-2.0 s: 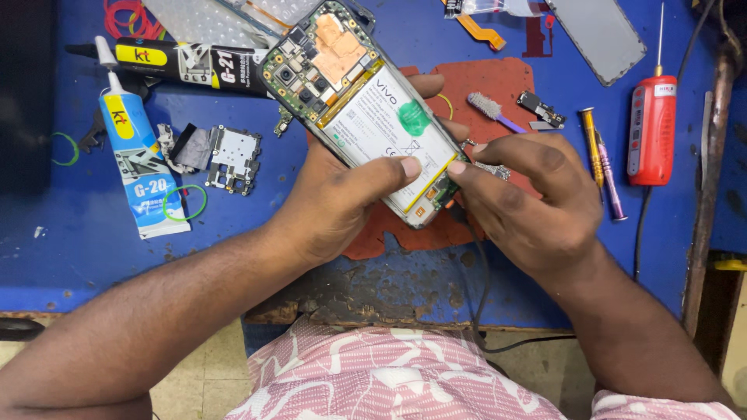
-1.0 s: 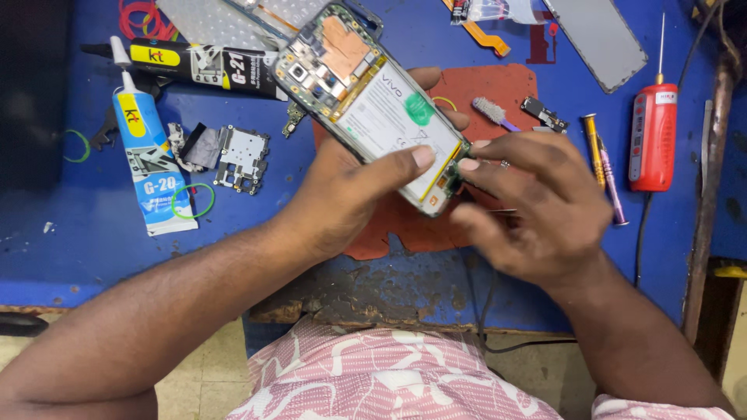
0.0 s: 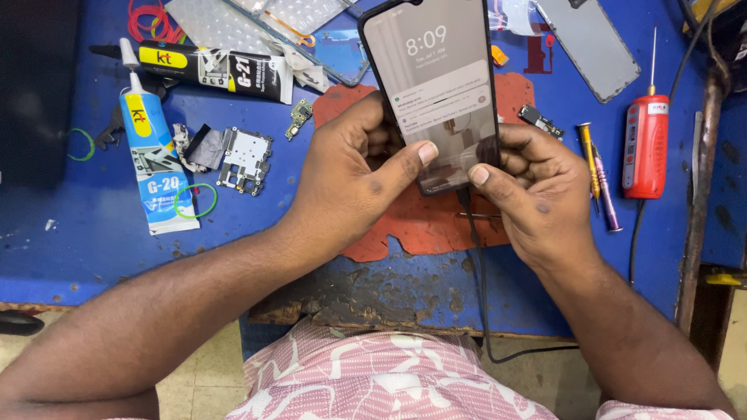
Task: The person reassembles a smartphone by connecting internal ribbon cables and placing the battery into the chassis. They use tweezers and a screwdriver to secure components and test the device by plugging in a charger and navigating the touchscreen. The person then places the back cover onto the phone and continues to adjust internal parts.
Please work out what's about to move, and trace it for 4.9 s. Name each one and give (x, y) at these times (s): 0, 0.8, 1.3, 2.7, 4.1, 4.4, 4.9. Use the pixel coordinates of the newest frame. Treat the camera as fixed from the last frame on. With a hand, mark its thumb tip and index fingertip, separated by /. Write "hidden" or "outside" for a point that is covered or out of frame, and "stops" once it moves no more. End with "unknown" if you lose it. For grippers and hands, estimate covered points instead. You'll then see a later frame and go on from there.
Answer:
opened Vivo smartphone: (434, 93) (413, 119) (400, 132) (362, 221) (372, 226) stops
small black and silver speaker module: (540, 121) (540, 121) (540, 121) (540, 121) (461, 158) (454, 176) (547, 105)
left hand: (429, 150)/(427, 122) (464, 210)/(435, 91) (446, 207)/(448, 91) (346, 58)/(333, 75) (450, 188)/(456, 167) (458, 176)/(448, 175) (390, 131)/(394, 126)
right hand: (477, 170)/(479, 132) (463, 193)/(485, 165) (453, 229)/(515, 131) (417, 261)/(414, 193) (468, 181)/(468, 174) (444, 209)/(473, 158) (541, 132)/(563, 102)

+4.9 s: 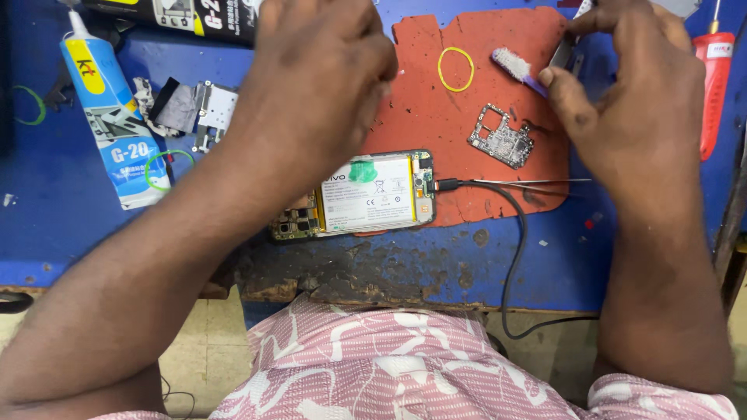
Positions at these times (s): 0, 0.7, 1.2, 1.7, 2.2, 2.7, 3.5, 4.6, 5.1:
gold precision screwdriver: (615, 116) (605, 117) (664, 39) (540, 140) (546, 139) (545, 135) (549, 133) (488, 162) (484, 162)
small black and silver speaker module: (567, 47) (554, 38) stops
left hand: (374, 84)/(379, 78) (388, 97)/(380, 85) (430, 125)/(421, 63) (431, 142)/(412, 60) (431, 136)/(416, 62) (425, 151)/(426, 46) (360, 236)/(415, 182) (357, 212)/(408, 179) (356, 212)/(407, 183)
right hand: (555, 82)/(585, 43) (613, 98)/(625, 68) (656, 79)/(688, 47) (536, 145)/(601, 132) (531, 142)/(602, 124) (532, 136)/(566, 122) (520, 147)/(583, 113) (464, 167)/(505, 151) (460, 167)/(489, 156)

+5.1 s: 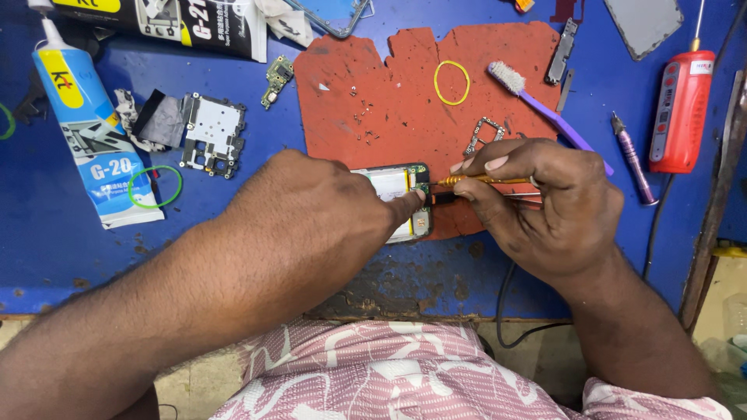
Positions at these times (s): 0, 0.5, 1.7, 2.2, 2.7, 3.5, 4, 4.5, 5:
gold precision screwdriver: (493, 180) (483, 185) (448, 187) (448, 186) (461, 188) (430, 188) (448, 184) hidden hidden
left hand: (356, 226)/(408, 195) (352, 225)/(406, 196) (355, 217)/(391, 193) (354, 218)/(372, 210) (357, 215)/(393, 195) (354, 217)/(388, 200) (362, 209)/(402, 188) (353, 206)/(398, 189) (348, 214)/(383, 200)
right hand: (464, 181)/(495, 172) (458, 184)/(499, 174) (452, 208)/(460, 179) (456, 204)/(450, 172) (448, 204)/(463, 174) (442, 200)/(444, 178) (435, 208)/(447, 175) (432, 198)/(438, 174) (440, 216)/(427, 182)

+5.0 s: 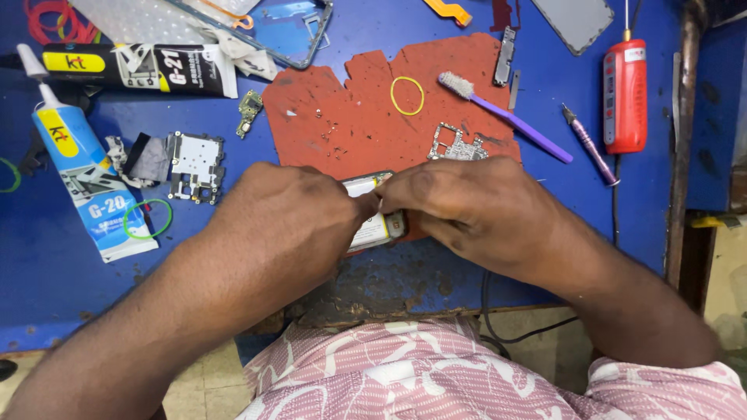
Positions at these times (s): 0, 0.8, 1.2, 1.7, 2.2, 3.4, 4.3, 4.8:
gold precision screwdriver: hidden hidden hidden hidden hidden (580, 89) (534, 52) (447, 205)
small black and silver speaker module: (505, 56) (505, 56) (505, 56) (505, 56) (505, 56) (505, 56) (507, 67) (457, 130)
left hand: (326, 231)/(358, 214) (328, 226)/(351, 219) (330, 228)/(360, 215) (330, 226)/(364, 209) (329, 231)/(350, 224) (350, 231)/(358, 211) (356, 187)/(352, 176) (348, 269)/(340, 199)
right hand: (404, 221)/(385, 192) (400, 227)/(385, 201) (393, 214)/(386, 188) (391, 211)/(390, 192) (402, 219)/(383, 198) (555, 107)/(612, 60) (513, 69)/(515, 30) (410, 213)/(413, 200)

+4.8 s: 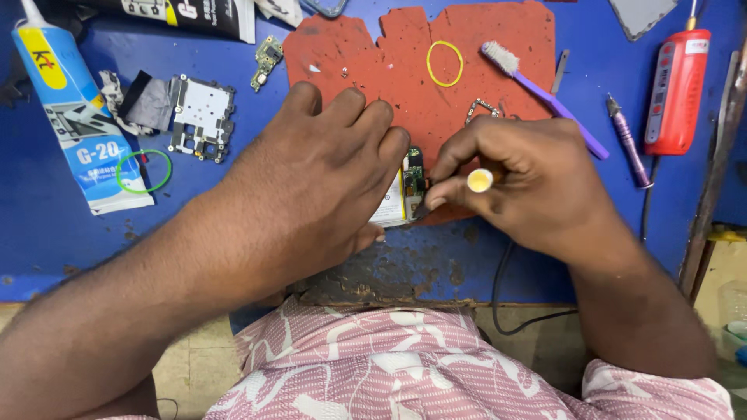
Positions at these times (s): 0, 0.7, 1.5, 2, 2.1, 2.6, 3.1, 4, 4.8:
opened Vivo smartphone: (388, 196) (388, 196) (388, 196) (388, 196) (388, 196) (388, 196) (388, 196) (316, 188) (462, 22)
gold precision screwdriver: (481, 180) (438, 198) (431, 268) (531, 195) (542, 171) (548, 76) (539, 84) (517, 134) hidden
small black and silver speaker module: (502, 98) (411, 191) (404, 188) hidden hidden hidden (408, 195) hidden hidden
left hand: (364, 237)/(365, 161) (361, 228)/(358, 146) (369, 204)/(373, 185) (397, 203)/(392, 182) (388, 202)/(382, 187) (407, 203)/(392, 179) (414, 197)/(410, 147) (286, 235)/(276, 153) outside
right hand: (438, 184)/(445, 170) (413, 217)/(404, 178) (439, 252)/(411, 227) (487, 167)/(481, 156) (498, 132)/(489, 126) (537, 86)/(545, 71) (530, 90)/(536, 69) (394, 231)/(374, 196) (491, 128)/(510, 60)

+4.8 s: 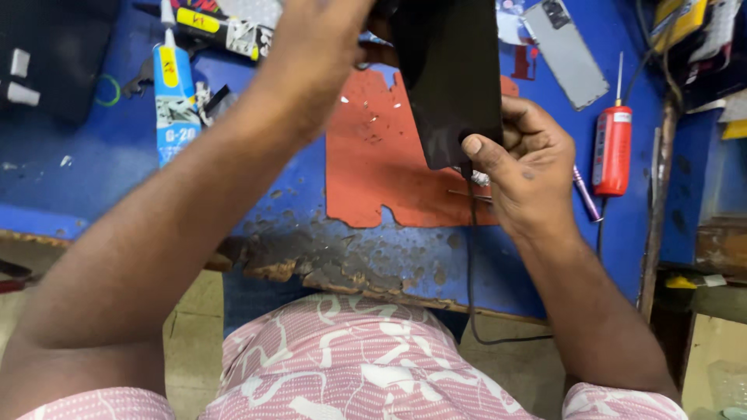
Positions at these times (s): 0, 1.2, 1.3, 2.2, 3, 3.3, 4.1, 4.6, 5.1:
opened Vivo smartphone: (449, 76) (445, 101) (445, 104) (441, 87) (439, 69) (440, 69) (441, 72) (440, 73) (424, 79)
left hand: outside (474, 179)/(450, 100) (470, 184)/(448, 105) (469, 166)/(441, 92) (403, 73)/(426, 72) (418, 87)/(433, 69) (418, 93)/(435, 64) (409, 139)/(430, 68) (423, 101)/(423, 67)
right hand: (468, 140)/(479, 103) (494, 133)/(493, 126) (492, 139)/(497, 135) (497, 134)/(493, 120) (452, 163)/(458, 117) (452, 162)/(460, 116) (452, 163)/(460, 115) (452, 165)/(461, 119) (447, 169)/(451, 127)

